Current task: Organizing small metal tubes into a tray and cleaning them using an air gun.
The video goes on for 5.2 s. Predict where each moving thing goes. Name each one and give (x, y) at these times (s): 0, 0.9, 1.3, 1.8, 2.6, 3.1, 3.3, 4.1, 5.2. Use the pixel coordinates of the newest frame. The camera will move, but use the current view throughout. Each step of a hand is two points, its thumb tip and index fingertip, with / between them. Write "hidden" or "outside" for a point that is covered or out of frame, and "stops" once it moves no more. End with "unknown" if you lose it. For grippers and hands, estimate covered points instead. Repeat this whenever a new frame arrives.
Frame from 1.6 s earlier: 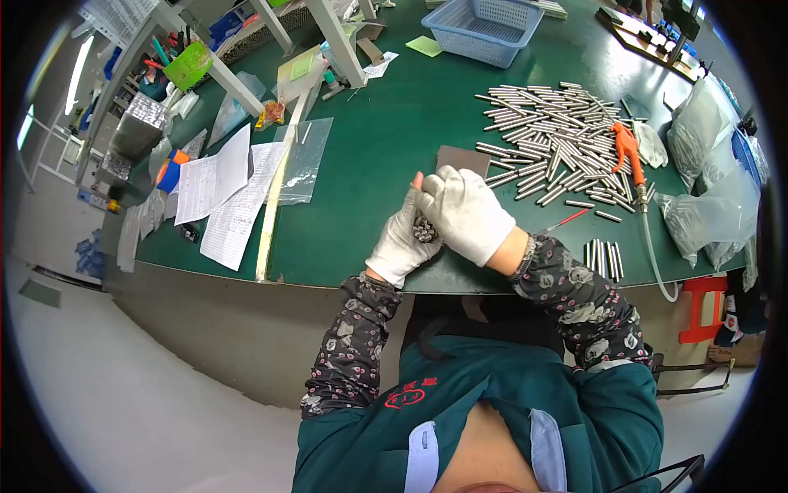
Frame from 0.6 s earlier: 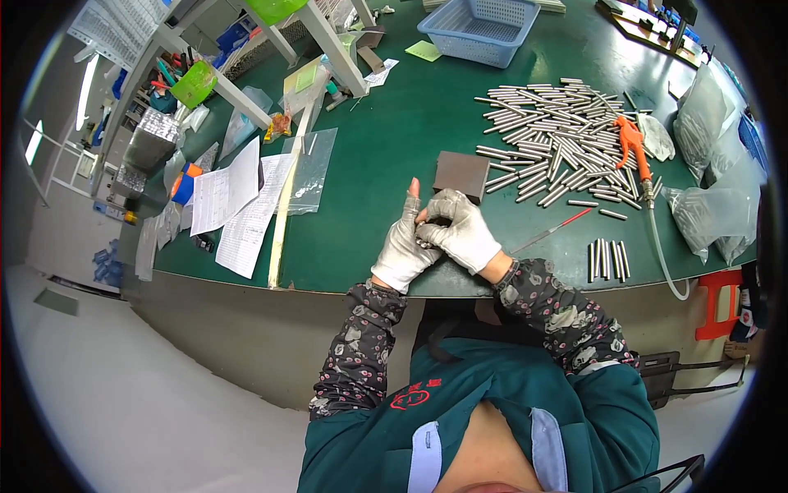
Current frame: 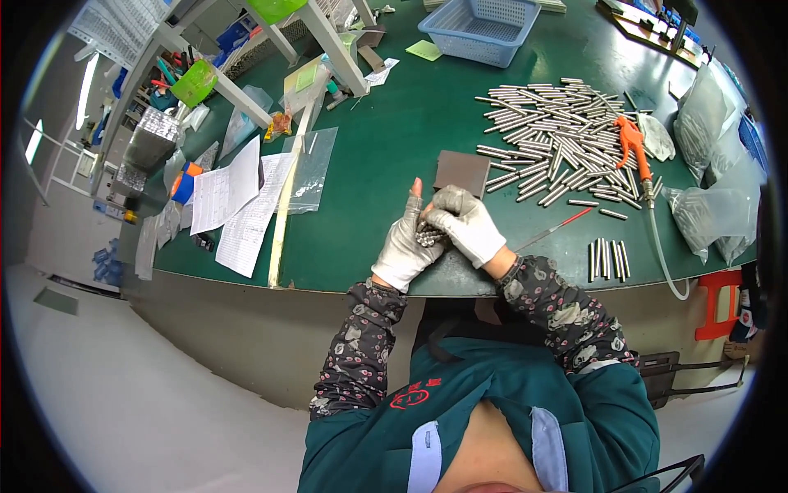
bundle of small metal tubes: (428, 234) (437, 228) (437, 230) (434, 230) (413, 237) (412, 227) stops
brown sanding block: (462, 173) (464, 128) (465, 180) (453, 189) (468, 183) (468, 183) (468, 183) (468, 183) (438, 216)
left hand: (445, 243)/(414, 179) (445, 246)/(425, 180) (448, 237)/(423, 184) (444, 234)/(416, 181) (434, 251)/(413, 202) (435, 245)/(414, 197) (434, 242)/(411, 195) (433, 244)/(421, 219) (434, 242)/(422, 209)
right hand: (428, 217)/(424, 216) (464, 159)/(467, 111) (461, 218)/(459, 163) (459, 215)/(458, 165) (421, 248)/(417, 225) (420, 240)/(421, 217) (422, 238)/(420, 217) (449, 205)/(452, 183) (448, 247)/(433, 185)

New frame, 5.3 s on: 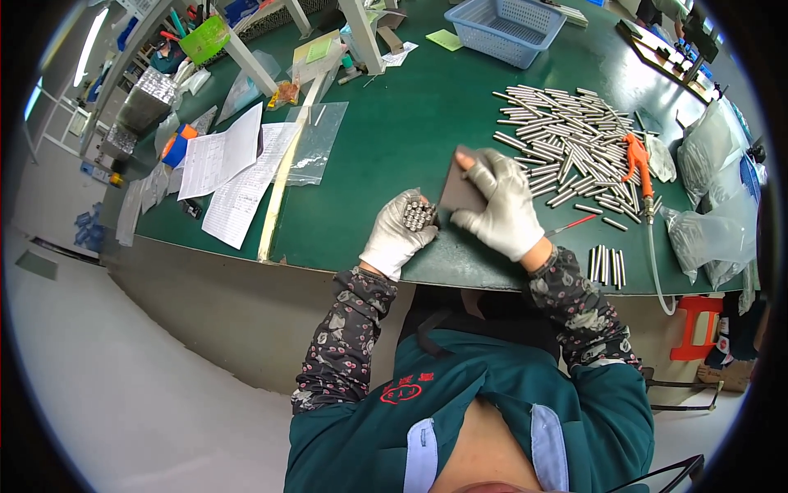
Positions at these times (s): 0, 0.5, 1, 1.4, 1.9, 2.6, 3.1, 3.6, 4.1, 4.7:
brown sanding block: (465, 184) (476, 168) (440, 177) (470, 169) (479, 169) (479, 169) (470, 174) (437, 198) (436, 189) (470, 175)
left hand: (436, 232)/(427, 199) (438, 233)/(421, 190) (438, 229)/(397, 161) (435, 236)/(404, 167) (440, 223)/(409, 166) (436, 222)/(406, 165) (436, 236)/(417, 173) (440, 229)/(425, 183) (442, 228)/(433, 183) (436, 236)/(425, 179)
right hand: (460, 214)/(466, 150) (471, 191)/(474, 144) (442, 206)/(436, 155) (467, 191)/(470, 150) (432, 221)/(433, 211) (419, 212)/(417, 203) (468, 200)/(470, 147) (449, 235)/(417, 181) (444, 221)/(424, 171) (470, 193)/(464, 149)

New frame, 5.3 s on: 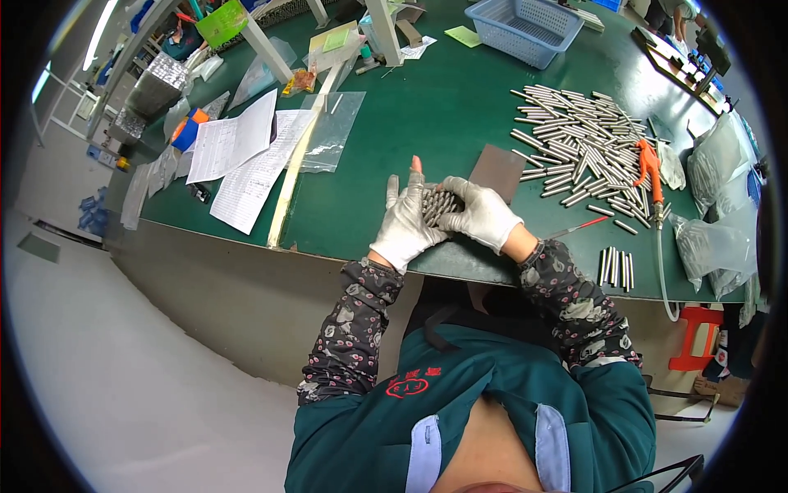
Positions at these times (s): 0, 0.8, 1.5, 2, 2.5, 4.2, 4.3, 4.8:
bundle of small metal tubes: (438, 206) (428, 215) stops
brown sanding block: (496, 173) (496, 173) (496, 173) (496, 173) (496, 173) (455, 168) (457, 166) (492, 161)
left hand: (457, 232)/(411, 160) (449, 237)/(408, 162) (449, 234)/(408, 159) (445, 230)/(402, 158) (439, 240)/(408, 171) (445, 231)/(403, 160) (442, 234)/(404, 162) (436, 232)/(402, 159)
right hand: (439, 223)/(439, 188) (429, 233)/(429, 202) (429, 230)/(429, 200) (428, 226)/(426, 201) (474, 187)/(480, 149) (450, 205)/(448, 162) (458, 189)/(460, 144) (487, 184)/(496, 146)

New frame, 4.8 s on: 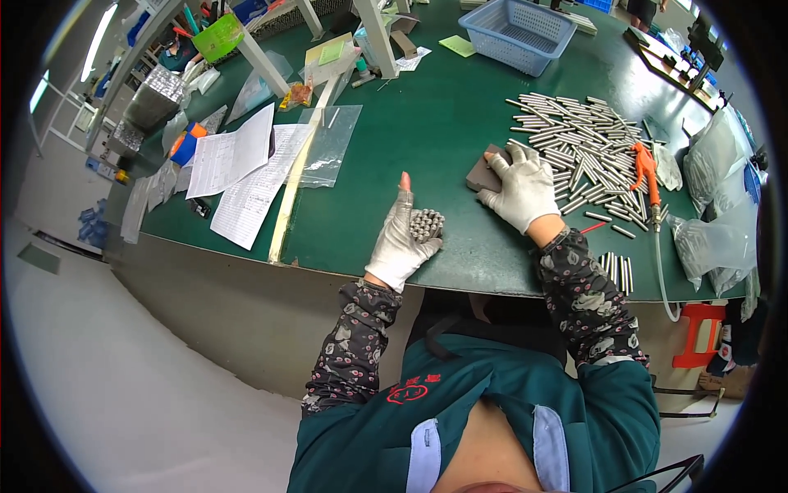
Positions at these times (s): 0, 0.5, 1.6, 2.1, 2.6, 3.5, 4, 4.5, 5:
bundle of small metal tubes: (426, 226) (423, 226) (419, 230) (414, 231) stops
single small metal tube: hidden hidden (423, 212) (448, 188) (447, 189) (445, 191) (445, 196) stops
right hand: (484, 195)/(492, 157) (468, 199)/(470, 177) (427, 220)/(424, 200) (457, 185)/(454, 177) (447, 187)/(450, 180) (438, 202)/(448, 190) (435, 207)/(440, 198) stops

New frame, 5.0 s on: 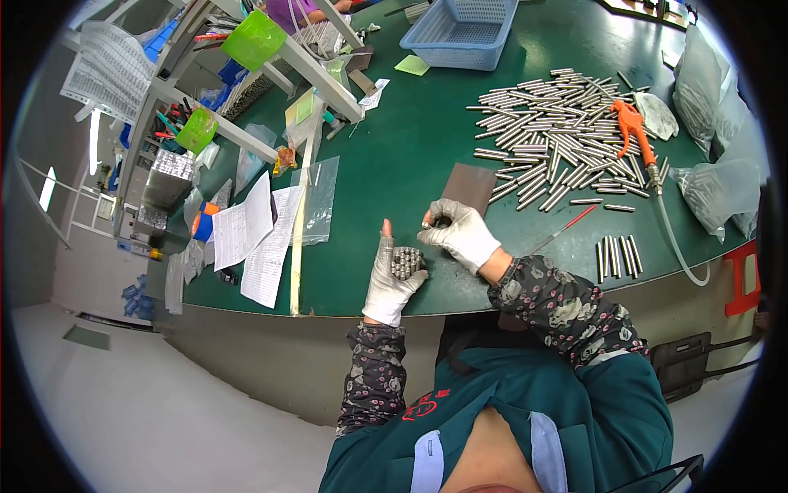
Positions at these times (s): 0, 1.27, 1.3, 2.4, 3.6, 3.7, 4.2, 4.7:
bundle of small metal tubes: (406, 263) (446, 260) (449, 261) (440, 267) (444, 243) (445, 242) (442, 239) (418, 246)
left hand: (427, 277)/(384, 218) (472, 278)/(433, 208) (473, 279)/(435, 208) (461, 275)/(422, 218) (473, 251)/(439, 215) (472, 250)/(440, 215) (470, 247)/(442, 215) (439, 250)/(412, 226)
right hand: (417, 239)/(425, 226) (493, 275)/(497, 247) (477, 279)/(481, 249) (420, 288)/(433, 246) (439, 223)/(427, 223) (440, 223)/(428, 222) (438, 223)/(427, 223) (435, 234)/(418, 238)

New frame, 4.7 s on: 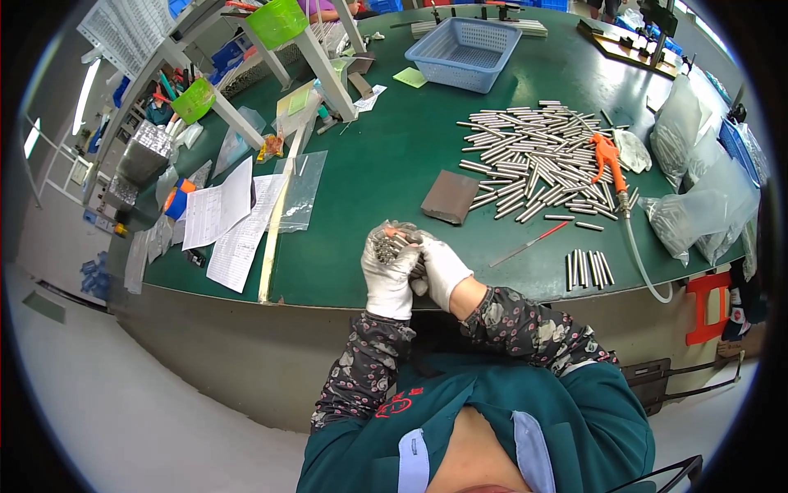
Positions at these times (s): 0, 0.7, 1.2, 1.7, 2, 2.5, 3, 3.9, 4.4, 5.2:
bundle of small metal tubes: (394, 245) (396, 243) (396, 245) (398, 244) (400, 246) (395, 252) (409, 281) (475, 355) (466, 355) (468, 305)
brown sanding block: (449, 197) (449, 197) (413, 201) (415, 200) (438, 178) (422, 199) (430, 202) stops
left hand: (416, 249)/(391, 225) (416, 254)/(395, 208) (397, 236)/(386, 212) (413, 253)/(363, 207) (413, 254)/(376, 207) (422, 264)/(381, 204) (438, 293)/(414, 233) (484, 365)/(485, 326) (494, 346)/(479, 330) (501, 313)/(478, 279)
right hand: (412, 235)/(394, 238) (451, 206)/(460, 151) (424, 224)/(418, 191) (423, 219)/(421, 191) (437, 205)/(438, 174) (427, 218)/(435, 172) (452, 325)/(435, 341) (474, 334)/(460, 341) (462, 322)/(440, 325) (463, 266)/(456, 267)

